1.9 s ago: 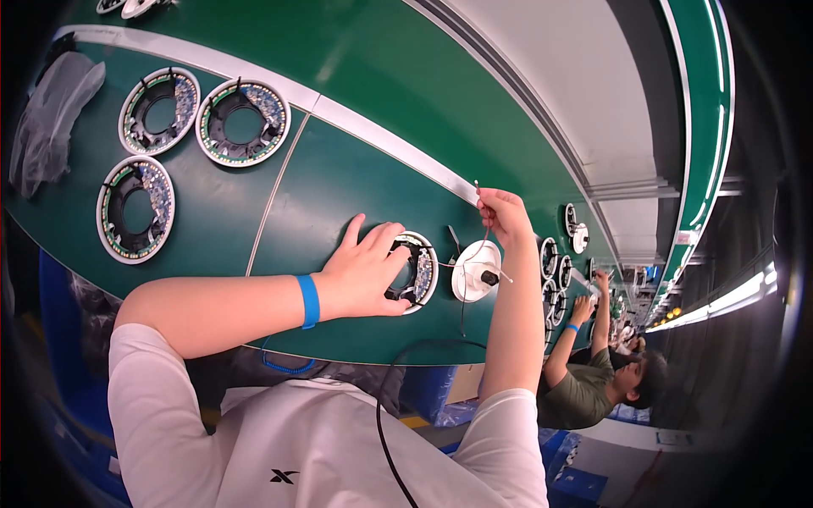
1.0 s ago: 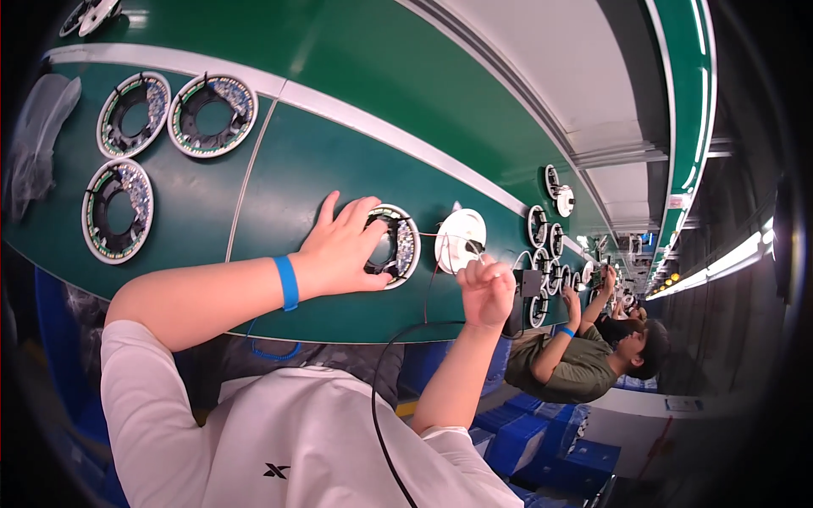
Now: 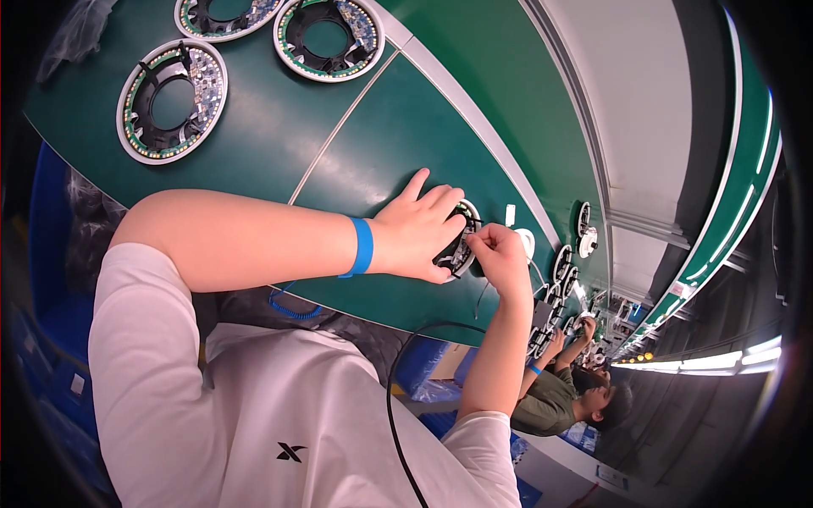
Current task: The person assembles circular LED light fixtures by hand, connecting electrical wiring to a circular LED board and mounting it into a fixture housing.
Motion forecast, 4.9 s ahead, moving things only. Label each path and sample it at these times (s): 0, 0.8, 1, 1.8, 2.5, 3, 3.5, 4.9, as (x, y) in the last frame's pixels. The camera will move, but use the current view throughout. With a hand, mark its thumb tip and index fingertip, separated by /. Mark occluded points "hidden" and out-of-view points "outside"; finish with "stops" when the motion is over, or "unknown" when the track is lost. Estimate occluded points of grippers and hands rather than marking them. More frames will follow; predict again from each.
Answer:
white round fixture base with wires: (522, 244) (527, 243) (527, 243) (533, 241) (533, 242) (514, 252) (509, 253) (509, 256)
right hand: (469, 238)/(472, 244) (475, 238)/(478, 245) (475, 240)/(478, 246) (479, 236)/(485, 247) (478, 235)/(479, 245) (481, 264)/(483, 257) (529, 277)/(535, 263) (470, 276)/(474, 276)

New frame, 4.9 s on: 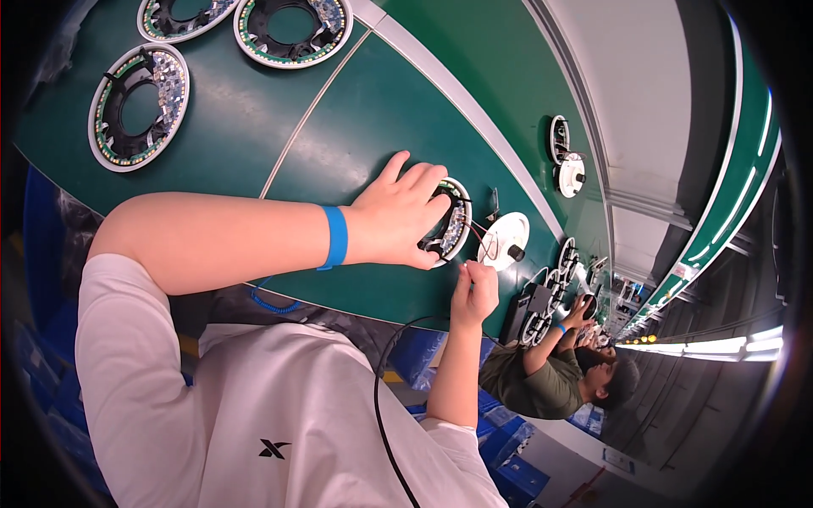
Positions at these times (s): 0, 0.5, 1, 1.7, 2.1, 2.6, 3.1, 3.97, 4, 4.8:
white round fixture base with wires: (504, 241) (513, 233) (517, 223) (519, 221) (522, 227) (506, 232) (505, 235) (505, 232) (505, 233) (518, 226)
left hand: (430, 253)/(433, 203) (439, 257)/(458, 207) (445, 256)/(467, 208) (444, 255)/(469, 205) (435, 256)/(462, 206) (428, 251)/(454, 196) (436, 255)/(453, 206) (448, 253)/(444, 237) (448, 254)/(444, 238) (426, 261)/(471, 194)
right hand: (466, 263)/(469, 263) (481, 242)/(479, 244) (472, 235)/(469, 243) (466, 232)/(467, 243) (460, 233)/(471, 236) (463, 281)/(464, 278) (441, 282)/(442, 287) (447, 257)/(450, 249) (449, 256)/(451, 251) (465, 234)/(465, 242)

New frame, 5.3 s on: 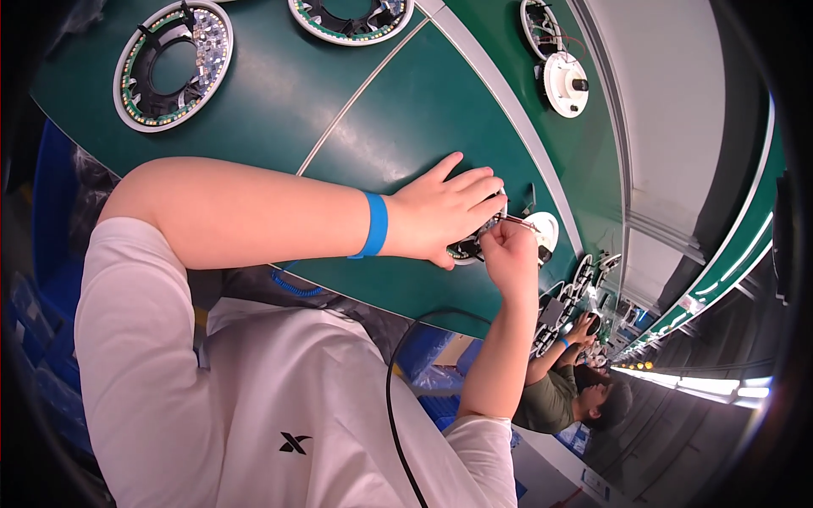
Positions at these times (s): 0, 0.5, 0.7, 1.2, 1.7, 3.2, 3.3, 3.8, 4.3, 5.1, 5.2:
round LED ring board in white housing: (479, 224) (478, 224) (478, 223) (549, 234) (557, 239) (619, 150) stops
white round fixture base with wires: (542, 235) (546, 237) (547, 241) (555, 262) (571, 249) (633, 185) stops
round LED ring board in white housing: (351, 11) (351, 11) (351, 11) (351, 11) (351, 11) (351, 11) (351, 11) outside (444, 100) (425, 170) (425, 170)
left hand: (446, 257)/(498, 199) (444, 256)/(497, 202) (437, 257)/(493, 200) (416, 213)/(468, 150) (416, 202)/(466, 139) (481, 143)/(491, 92) (459, 144)/(467, 91) outside (367, 112)/(391, 112) (416, 164)/(426, 84) (429, 151)/(438, 81)
right hand: (487, 236)/(487, 244) (480, 234)/(483, 243) (475, 235)/(485, 235) (453, 249)/(526, 252) (472, 212)/(542, 212) (530, 133)/(569, 143) (529, 141)/(567, 151) (486, 299)/(499, 295) (448, 316)/(449, 315) (455, 297)/(458, 290) (452, 304)/(455, 297)

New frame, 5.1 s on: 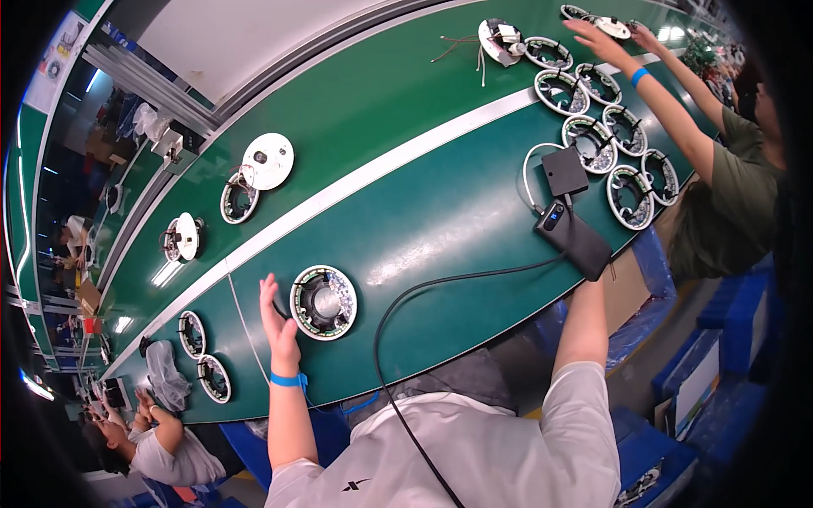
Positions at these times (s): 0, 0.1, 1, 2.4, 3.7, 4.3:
round LED ring board in white housing: (323, 302) (323, 302) (335, 275) (361, 286) (378, 282) (385, 279)
white round fixture base with wires: hidden hidden (614, 262) (429, 217) (428, 237) (410, 244)
left hand: (296, 321)/(275, 281) (296, 308)/(280, 267) (335, 290)/(319, 245) (374, 316)/(359, 275) (387, 315)/(377, 283) (394, 315)/(387, 286)
right hand: (596, 243)/(592, 235) (601, 252)/(598, 243) (623, 286)/(618, 286) (434, 233)/(441, 237) (439, 241)/(441, 227) (407, 201)/(418, 207)

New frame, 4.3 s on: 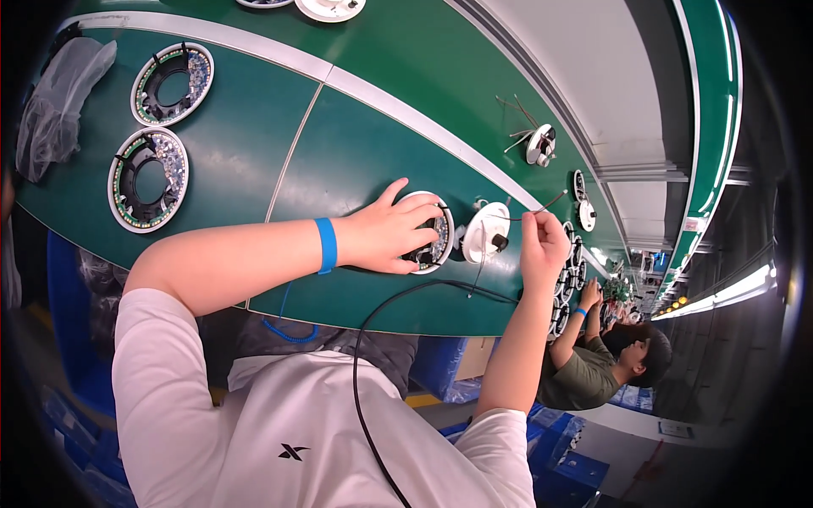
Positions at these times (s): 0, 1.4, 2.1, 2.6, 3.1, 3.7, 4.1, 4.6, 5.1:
round LED ring board in white housing: (422, 232) (420, 226) (430, 233) (434, 232) (435, 233) (439, 233) (443, 231) stops
white round fixture base with wires: (486, 232) (483, 251) (474, 266) (474, 263) stops
left hand: (411, 268)/(430, 242) (410, 257)/(435, 228) (418, 263)/(443, 232) (424, 266)/(450, 226) (424, 269)/(451, 199) (428, 268)/(452, 200) stops
right hand: (526, 214)/(527, 223) (485, 256)/(499, 218) (468, 224)/(468, 220) (470, 217)/(470, 218) (458, 220)/(462, 228) (459, 217)/(459, 224) (460, 215)/(460, 224) (464, 215)/(464, 221) (462, 215)/(479, 215)

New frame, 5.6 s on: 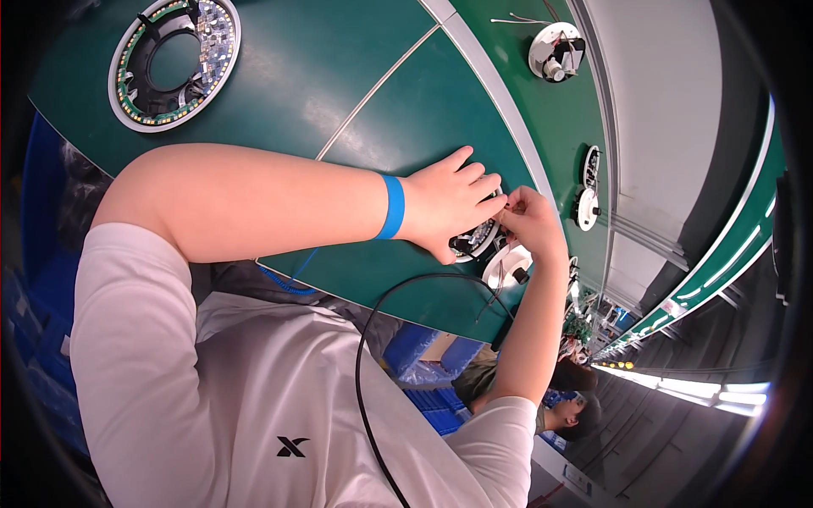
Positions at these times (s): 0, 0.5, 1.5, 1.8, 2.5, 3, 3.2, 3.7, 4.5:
round LED ring board in white housing: (475, 224) (473, 221) (472, 238) (448, 232) (447, 206) (435, 183) (435, 178) (437, 185) (438, 200)
white round fixture base with wires: (507, 265) (515, 271) (515, 271) (515, 271) (515, 271) (515, 271) (528, 255) (581, 291) (503, 255)
white round fixture base with wires: (556, 52) (556, 52) (514, 23) (441, 62) (409, 74) stops
left hand: (447, 249)/(495, 195) (444, 253)/(497, 193) (445, 267)/(493, 214) (428, 258)/(475, 214) (415, 233)/(475, 181) (398, 205)/(456, 155) (398, 202)/(454, 152) (404, 212)/(448, 166) (410, 230)/(442, 187)
right hand: (491, 210)/(509, 212) (575, 125)/(567, 109) (541, 50)/(524, 58) (467, 79)/(441, 89) (503, 324)/(505, 314) (455, 324)/(461, 318) (445, 315)/(448, 307) (511, 331)/(491, 312) (465, 299)/(471, 294)

